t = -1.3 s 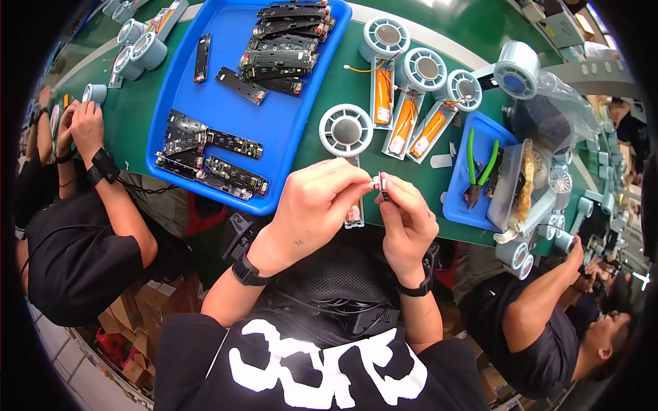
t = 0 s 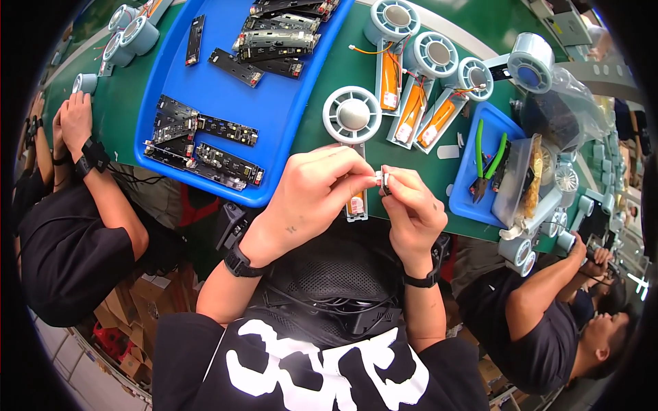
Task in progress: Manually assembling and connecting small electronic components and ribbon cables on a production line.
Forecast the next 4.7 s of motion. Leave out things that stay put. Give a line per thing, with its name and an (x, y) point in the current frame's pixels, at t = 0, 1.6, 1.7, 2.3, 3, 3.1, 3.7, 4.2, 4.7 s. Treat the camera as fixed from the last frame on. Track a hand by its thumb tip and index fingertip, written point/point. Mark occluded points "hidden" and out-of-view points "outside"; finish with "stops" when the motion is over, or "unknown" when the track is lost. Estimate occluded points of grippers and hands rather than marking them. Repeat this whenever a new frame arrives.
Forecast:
narrow black circuit board: (385, 182) (399, 185) (398, 185) (395, 182) (393, 182) (393, 182) (392, 185) (389, 183) (395, 184)
left hand: (367, 180)/(363, 174) (365, 175)/(366, 160) (366, 176)/(367, 162) (374, 177)/(375, 167) (369, 180)/(373, 170) (369, 181)/(373, 170) (371, 184)/(373, 172) (370, 184)/(368, 177) (368, 183)/(384, 168)
right hand: (381, 193)/(382, 179) (405, 178)/(408, 148) (405, 179)/(408, 149) (387, 196)/(399, 171) (390, 196)/(396, 171) (390, 196)/(395, 171) (395, 198)/(392, 177) stops

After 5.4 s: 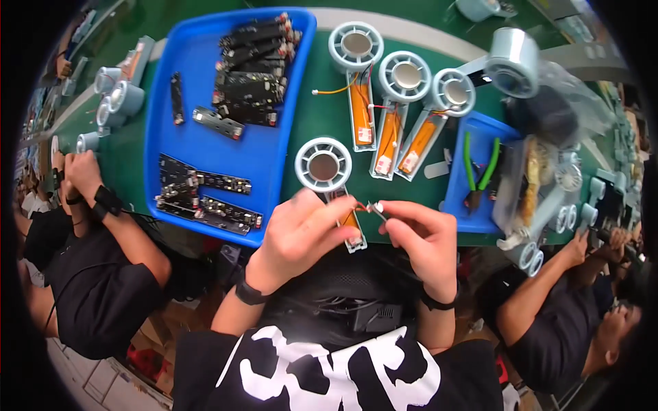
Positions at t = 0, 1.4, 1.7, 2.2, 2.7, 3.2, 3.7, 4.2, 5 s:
light blue handheld fan with orange battery: (329, 182) (333, 177) (330, 182) (334, 179) (335, 178) (332, 184) (333, 178) (335, 196) (339, 198)
narrow black circuit board: (380, 214) (362, 217) (352, 204) (369, 209) (358, 208) (351, 205) (346, 189) (348, 224) (349, 221)
left hand: (350, 229)/(356, 205) (326, 193)/(332, 178) (320, 198)/(330, 180) (326, 199)/(335, 180) (323, 214)/(337, 184) (320, 233)/(327, 203) (324, 231)/(329, 206) (323, 223)/(323, 200) (326, 225)/(327, 203)
right hand: (388, 226)/(379, 208) (351, 205)/(353, 185) (358, 207)/(356, 192) (359, 205)/(360, 187) (354, 202)/(362, 183) (343, 198)/(353, 186) (343, 191)/(357, 173) (347, 211)/(331, 190) (347, 211)/(350, 167)

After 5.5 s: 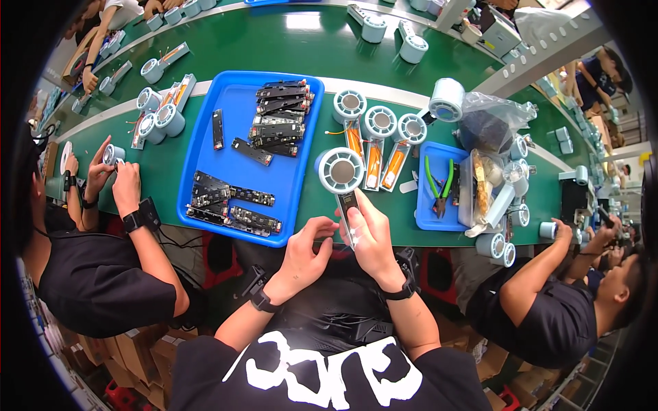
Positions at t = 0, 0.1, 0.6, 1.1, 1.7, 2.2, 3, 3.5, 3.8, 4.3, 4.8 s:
light blue handheld fan with orange battery: (343, 188) (344, 188) (335, 146) (310, 134) outside (361, 26) (387, 31) stops
narrow black circuit board: (350, 213) (350, 212) (347, 182) (327, 173) (278, 33) (352, 41) (413, 57) (413, 57) (413, 57) (413, 57) hidden
light blue handheld fan with orange battery: (159, 66) (159, 66) (159, 66) (159, 66) (159, 66) (159, 66) (195, 48) (341, 221) (461, 302) (338, 192) (345, 192)
narrow black circuit board: hidden hidden hidden hidden hidden hidden hidden (261, 196) (256, 197) (259, 214) (295, 273)
right hand: (351, 208)/(341, 186) (352, 207)/(342, 187) (355, 167)/(330, 159) (340, 156)/(315, 154) (315, 24)/(301, 43) (370, 45)/(386, 42) (234, 54)/(245, 44) (356, 261)/(364, 246) (420, 317)/(429, 306) (338, 220)/(356, 211) (334, 234)/(349, 234)

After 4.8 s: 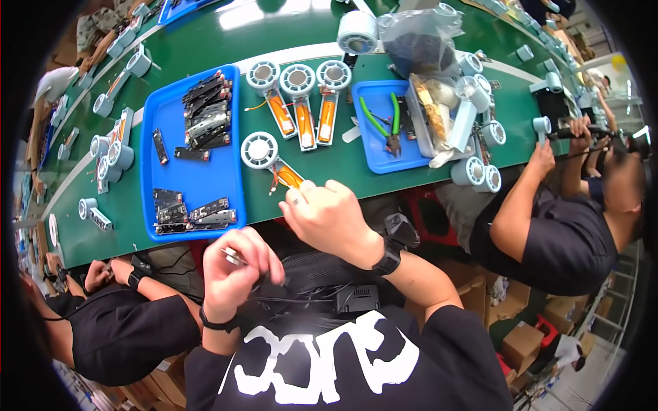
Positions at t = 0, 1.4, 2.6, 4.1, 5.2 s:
narrow black circuit board: (235, 257) (246, 227) (275, 214) (266, 199) (273, 201)
left hand: (265, 279)/(258, 258) (284, 237)/(279, 220) (292, 198)/(287, 189) (266, 202)/(269, 186) (276, 208)/(275, 191)
right hand: (283, 208)/(299, 203) (312, 201)/(316, 181) (296, 183)/(289, 176) (280, 193)/(286, 190) (286, 197)/(284, 192)

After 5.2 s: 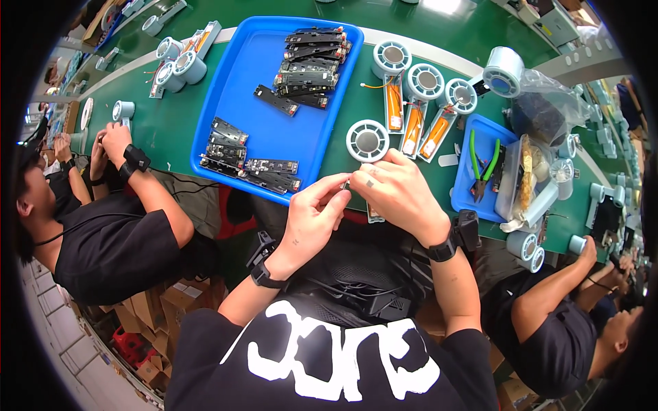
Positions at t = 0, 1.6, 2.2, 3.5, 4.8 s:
narrow black circuit board: (344, 187) (348, 194) (357, 219) (400, 183) (394, 189)
left hand: (344, 195)/(350, 177) (346, 199)/(351, 180) (353, 214)/(357, 192) (376, 187)/(381, 181) (382, 184)/(381, 180)
right hand: (360, 189)/(361, 185) (360, 194)/(360, 188) (367, 225)/(377, 205) (397, 193)/(401, 168) (389, 201)/(395, 175)

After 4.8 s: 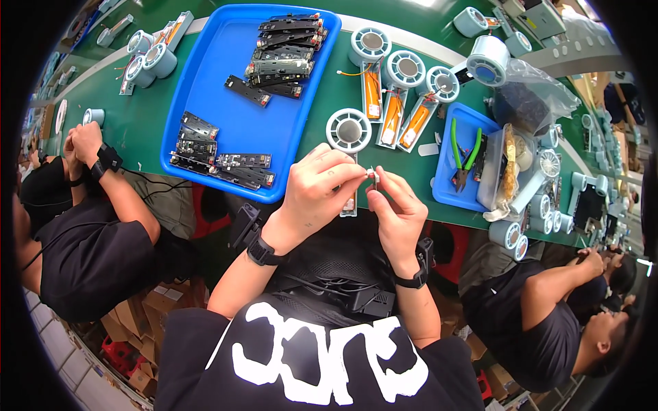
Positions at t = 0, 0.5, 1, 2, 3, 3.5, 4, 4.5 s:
left hand: (362, 176)/(362, 172) (361, 179)/(362, 171) (342, 181)/(343, 159) (360, 177)/(361, 171) (364, 178)/(363, 173) (365, 177)/(366, 168) (364, 179)/(367, 172) (362, 181)/(366, 174)

